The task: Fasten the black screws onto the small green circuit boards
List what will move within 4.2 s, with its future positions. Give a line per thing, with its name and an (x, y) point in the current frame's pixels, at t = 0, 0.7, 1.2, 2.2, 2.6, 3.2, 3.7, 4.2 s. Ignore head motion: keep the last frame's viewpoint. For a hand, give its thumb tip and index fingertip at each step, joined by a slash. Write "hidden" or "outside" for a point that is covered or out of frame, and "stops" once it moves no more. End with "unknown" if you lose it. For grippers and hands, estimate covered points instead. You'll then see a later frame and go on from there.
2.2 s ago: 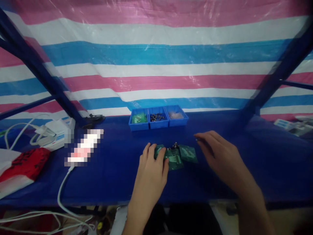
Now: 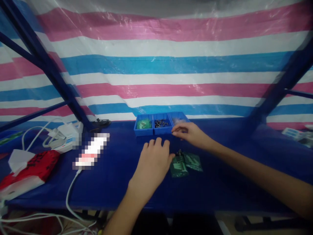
small green circuit board in a bag: (163, 159) (163, 159) (163, 159) (163, 159) (163, 159) (163, 159) (162, 161) (163, 145)
left hand: (172, 154)/(168, 146) (171, 139)/(168, 139) (171, 140)/(168, 140) (172, 137)/(169, 137) (168, 138)/(165, 139) (164, 138)/(163, 139) (165, 158)/(161, 154) (164, 138)/(161, 137)
right hand: (173, 134)/(172, 134) (174, 139)/(172, 139) (173, 139)/(171, 139) (171, 139)/(171, 141) (172, 138)/(170, 140) (172, 137)/(171, 138) (170, 149)/(170, 152) (172, 147)/(166, 142)

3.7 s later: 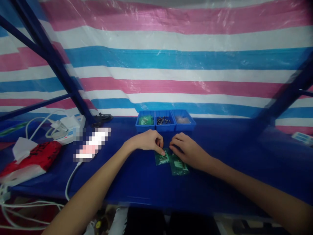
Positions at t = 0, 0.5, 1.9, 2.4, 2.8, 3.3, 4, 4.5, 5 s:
small green circuit board in a bag: (162, 157) (164, 140) (174, 132) (173, 130) (173, 131) (171, 131) (172, 131) (169, 128) (148, 114)
left hand: (165, 155)/(161, 151) (165, 135)/(162, 133) (171, 140)/(175, 127) (167, 135)/(171, 127) (170, 132)/(171, 131) (171, 135)/(170, 128) (174, 141)/(176, 126) (171, 135)/(172, 123) (147, 115)/(148, 109)
right hand: (171, 147)/(170, 149) (173, 144)/(167, 139) (176, 134)/(175, 132) (177, 138)/(175, 126) (178, 133)/(175, 133) (176, 134)/(178, 140) (175, 138)/(172, 133) (178, 134)/(174, 127) (155, 112)/(151, 109)

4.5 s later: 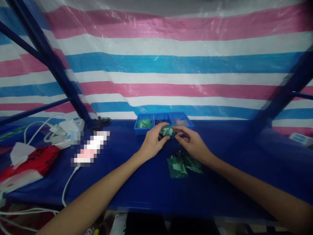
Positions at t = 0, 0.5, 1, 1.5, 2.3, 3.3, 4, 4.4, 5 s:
small green circuit board in a bag: (168, 131) (147, 117) (147, 122) (145, 122) stops
left hand: (170, 138)/(170, 125) (145, 118)/(146, 112) (144, 121)/(144, 121) (163, 132)/(165, 130) (169, 141)/(171, 140) stops
right hand: (176, 137)/(172, 130) (153, 115)/(149, 112) (148, 115)/(147, 117) (175, 142)/(172, 144) (180, 147)/(180, 151) (173, 143)/(171, 144) (172, 142)/(172, 143) stops

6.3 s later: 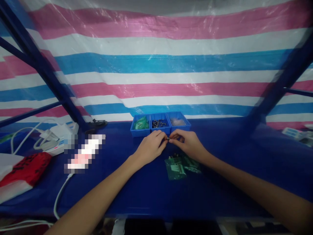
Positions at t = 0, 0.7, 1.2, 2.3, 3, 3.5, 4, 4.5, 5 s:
right hand: (171, 140)/(170, 140) (170, 140)/(170, 141) (172, 140)/(169, 139) (171, 136)/(170, 138) (169, 142)/(168, 145) (170, 143)/(168, 141) (172, 143)/(164, 140) (169, 142)/(168, 147) (168, 141)/(168, 144)

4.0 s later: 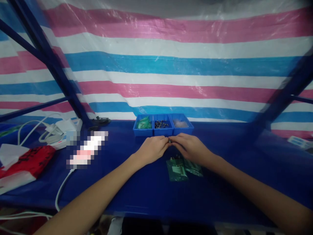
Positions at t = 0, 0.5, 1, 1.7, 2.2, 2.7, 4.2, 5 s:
left hand: (171, 144)/(167, 146) (172, 142)/(172, 140) (170, 138)/(172, 139) (164, 136)/(165, 129) (164, 139)/(164, 136) (177, 160)/(173, 155) (171, 145)/(172, 141) (175, 143)/(174, 140)
right hand: (174, 144)/(167, 141) (172, 143)/(171, 148) (171, 142)/(171, 145) (168, 130)/(167, 131) (174, 137)/(170, 135) (181, 158)/(179, 158) (173, 146)/(173, 145) (175, 139)/(176, 143)

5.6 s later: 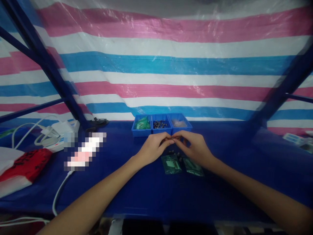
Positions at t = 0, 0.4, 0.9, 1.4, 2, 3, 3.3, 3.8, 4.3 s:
left hand: (174, 142)/(173, 142) (173, 144)/(171, 147) (172, 143)/(175, 141) (171, 143)/(172, 141) (169, 139)/(169, 145) (169, 153)/(169, 151) (164, 150)/(167, 150) (165, 145)/(169, 142) (168, 144)/(171, 145)
right hand: (175, 140)/(172, 139) (175, 141)/(171, 144) (172, 143)/(175, 147) (173, 140)/(173, 142) (172, 141)/(171, 143) (174, 149)/(173, 153) (171, 148)/(171, 150) (170, 145)/(172, 147) (171, 142)/(172, 144)

